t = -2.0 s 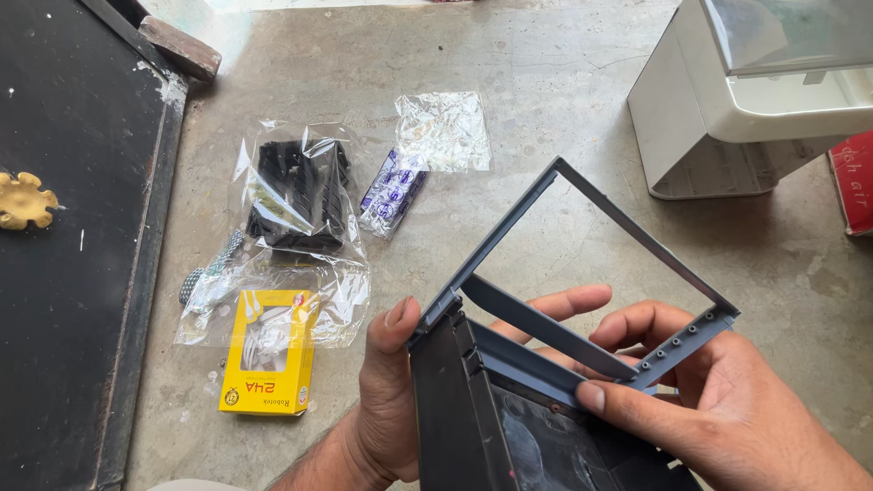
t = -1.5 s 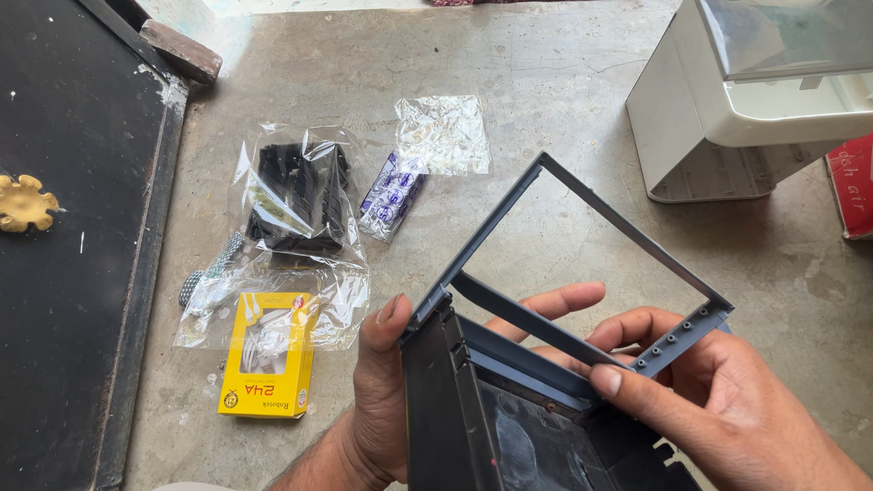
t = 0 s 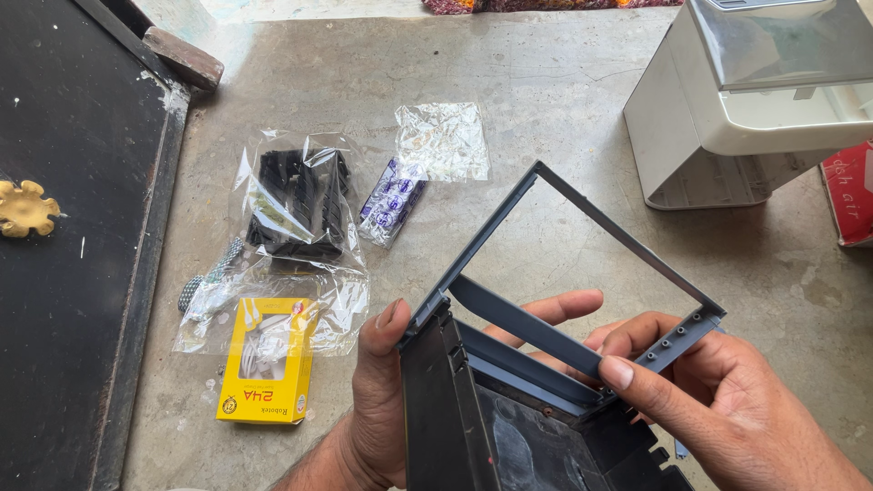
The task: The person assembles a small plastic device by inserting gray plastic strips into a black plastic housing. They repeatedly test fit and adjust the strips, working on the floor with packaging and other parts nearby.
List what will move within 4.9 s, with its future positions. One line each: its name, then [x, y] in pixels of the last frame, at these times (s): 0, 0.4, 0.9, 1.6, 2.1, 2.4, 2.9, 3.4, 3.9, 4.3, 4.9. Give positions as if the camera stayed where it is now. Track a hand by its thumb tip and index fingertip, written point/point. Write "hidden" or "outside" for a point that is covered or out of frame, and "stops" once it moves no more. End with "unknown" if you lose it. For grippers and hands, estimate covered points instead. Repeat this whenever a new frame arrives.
black plastic housing with gray frame: [535, 385] [533, 386] [533, 386] [515, 380] [510, 381] [517, 369] [490, 369] [494, 378] [564, 374] [577, 376] [571, 378]
left hand: [393, 287]/[570, 305] [389, 287]/[578, 305] [388, 288]/[570, 308] [372, 281]/[555, 304] [371, 286]/[550, 291] [386, 278]/[536, 276] [344, 256]/[527, 272] [365, 260]/[405, 288] [446, 269]/[533, 261] [462, 286]/[502, 295] [468, 288]/[501, 301]
right hand: [618, 364]/[625, 361] [618, 368]/[619, 357] [625, 362]/[623, 350] [619, 380]/[623, 352] [695, 312]/[631, 313] [715, 304]/[633, 295] [777, 334]/[650, 294] [690, 326]/[666, 311] [728, 296]/[699, 297] [746, 295]/[728, 295] [747, 293]/[731, 294]

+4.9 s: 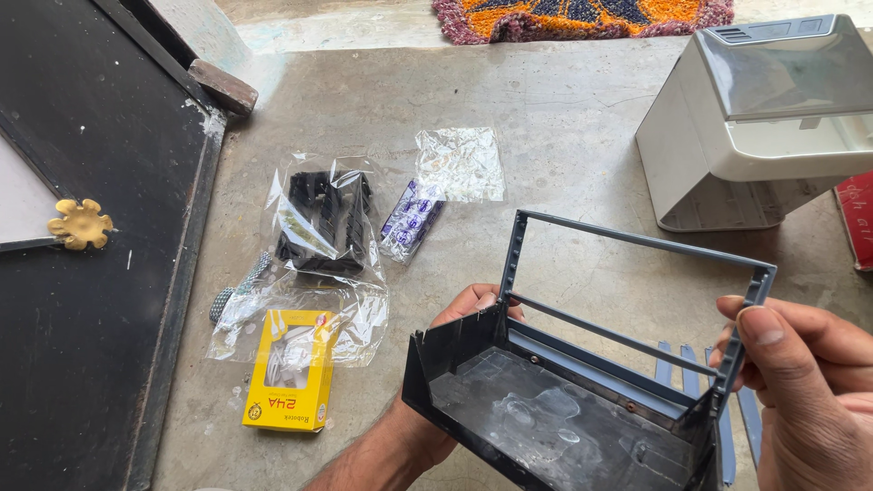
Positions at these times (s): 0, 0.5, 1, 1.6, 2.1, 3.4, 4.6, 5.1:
black plastic housing with gray frame: [580, 382] [583, 372] [587, 373] [557, 361] [549, 359] stops
gray plastic strip: [663, 368] [663, 368] [663, 368] [663, 368] [663, 368] [663, 368] [654, 392] [632, 348]
left hand: [485, 297]/[516, 310] [472, 290]/[495, 289] [477, 303]/[496, 300] [483, 291]/[492, 296] [478, 302]/[487, 298] [480, 320]/[484, 290] [583, 456]/[595, 445] [569, 380]/[576, 387]
right hand: [750, 308]/[737, 309] [738, 305]/[707, 293] [717, 302]/[688, 292] [661, 306]/[651, 292] [642, 313]/[637, 293] [672, 369]/[685, 344] [657, 352]/[668, 337] [661, 314]/[662, 305]

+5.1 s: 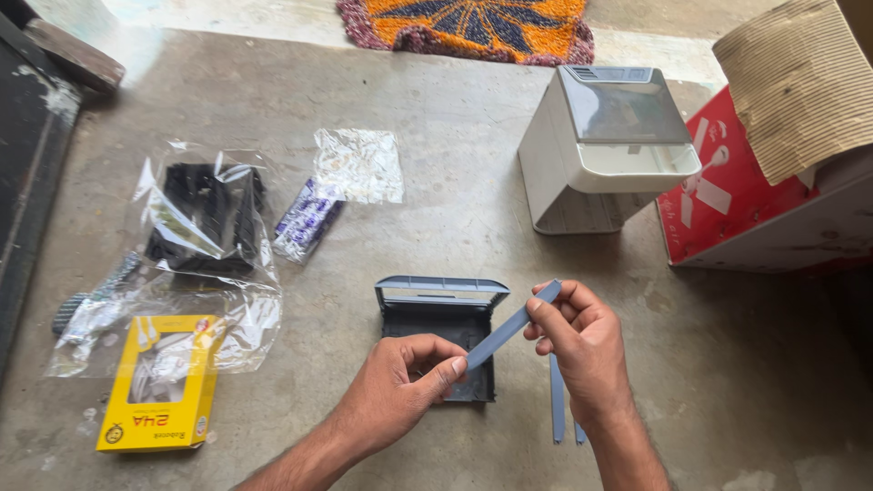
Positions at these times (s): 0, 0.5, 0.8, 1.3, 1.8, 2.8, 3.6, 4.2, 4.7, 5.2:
gray plastic strip: [510, 327] [474, 297] [468, 297] [468, 299] [466, 291] [504, 305] [506, 308] [536, 388] stops
gray plastic strip: [624, 406] [624, 406] [624, 406] [624, 406] [624, 406] [624, 406] [624, 406] [624, 406] [624, 406] [628, 380]
left hand: [461, 363]/[467, 370] [407, 292]/[421, 295] [399, 290]/[420, 293] [398, 288]/[417, 300] [386, 279]/[406, 291] [427, 312]/[435, 331] [434, 322]/[441, 336] [443, 330]/[445, 345] [442, 329]/[444, 344] [441, 326]/[439, 341]
right hand: [532, 302]/[533, 296] [552, 295]/[535, 288] [547, 299]/[531, 298] [543, 300]/[528, 298] [525, 314]/[522, 286] [527, 309]/[525, 289] [542, 304]/[527, 294] [530, 358]/[531, 354] [604, 378]/[605, 352] [596, 382]/[612, 365]

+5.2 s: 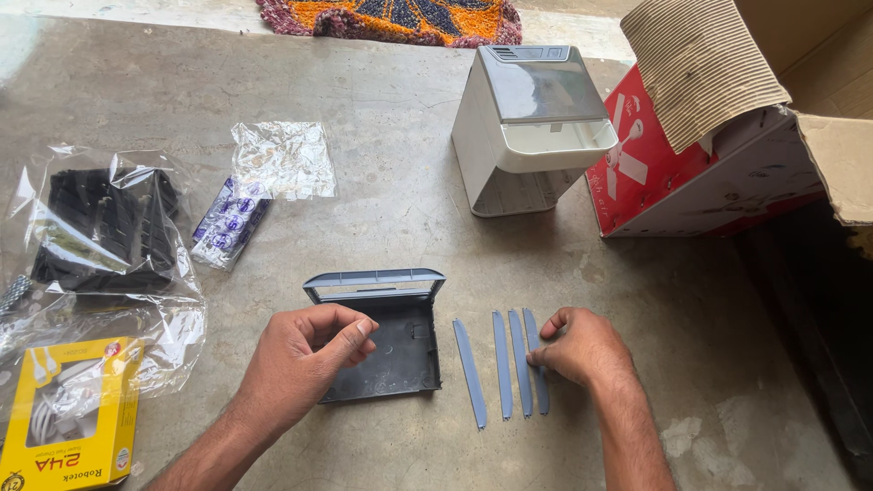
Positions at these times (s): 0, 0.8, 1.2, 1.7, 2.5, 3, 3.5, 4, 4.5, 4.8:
gray plastic strip: [536, 361] hidden [283, 339] [290, 319] [267, 315] [285, 306] [289, 320] [304, 337] [325, 337] [279, 370]
left hand: [369, 323]/[369, 338] [372, 327]/[382, 340] [365, 323]/[372, 339] [349, 309]/[357, 326] [335, 293]/[349, 312] [329, 289]/[344, 311] [353, 311]/[361, 325] [378, 350]/[374, 364] [348, 342]/[348, 360] [347, 343]/[350, 360]
right hand: [533, 359]/[547, 340] [452, 318]/[459, 328] [461, 299]/[452, 312] [474, 288]/[469, 289] [477, 289]/[474, 295] [478, 293]/[473, 271] [468, 297]/[464, 283] [444, 290]/[420, 303] [491, 281]/[496, 256] [416, 333]/[409, 306]

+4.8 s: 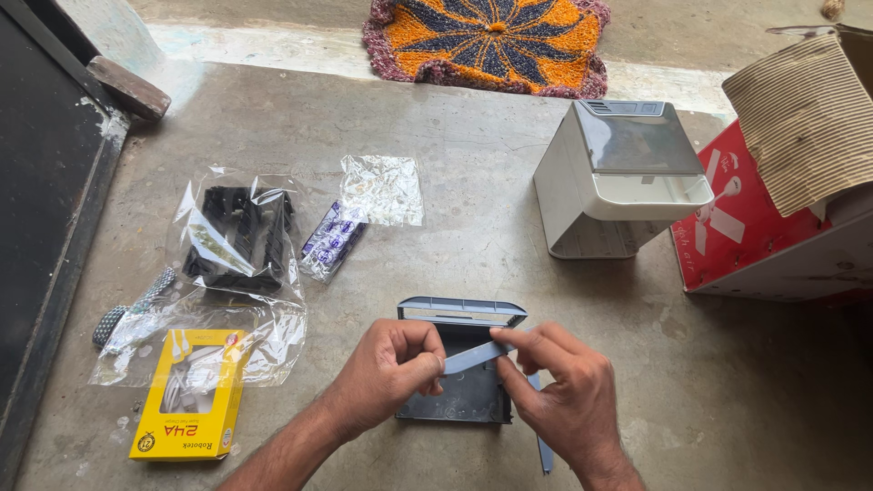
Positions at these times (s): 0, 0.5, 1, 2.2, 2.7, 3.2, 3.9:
gray plastic strip: [476, 356] [543, 316] [523, 320] [534, 339] stops
left hand: [437, 360]/[438, 375] [414, 309]/[417, 296] [413, 311]/[421, 301] [407, 303]/[416, 293] [408, 303]/[417, 295] [418, 316]/[424, 299] [416, 317]/[421, 302]
right hand: [498, 360]/[493, 334] [536, 328]/[532, 325] [519, 334]/[515, 331] [527, 335]/[517, 349] stops

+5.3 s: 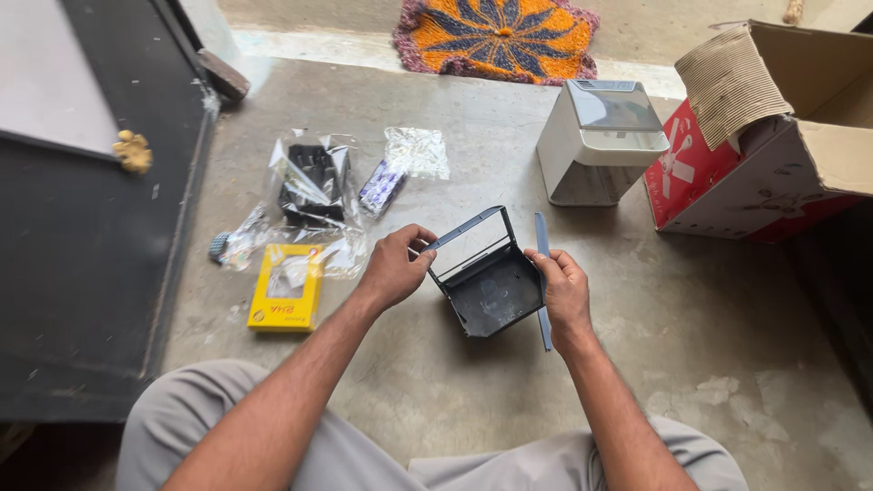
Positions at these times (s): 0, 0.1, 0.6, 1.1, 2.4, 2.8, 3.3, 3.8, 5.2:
gray plastic strip: [542, 241] [541, 247] [529, 242] [526, 215] [541, 208] [588, 210] [534, 263] stops
left hand: [433, 252]/[431, 242] [432, 256]/[431, 244] [431, 272]/[423, 266] [439, 260]/[431, 246] [433, 267]/[423, 261] [430, 265]/[419, 261] [425, 264]/[415, 262] [422, 264]/[414, 266] [418, 261]/[409, 258]
right hand: [539, 255]/[527, 255] [532, 258]/[524, 262] [521, 256]/[518, 262] [520, 231]/[517, 234] [531, 220]/[535, 224] [593, 213]/[579, 214] [540, 250]/[519, 262] [539, 250]/[522, 261] [539, 247]/[525, 252]

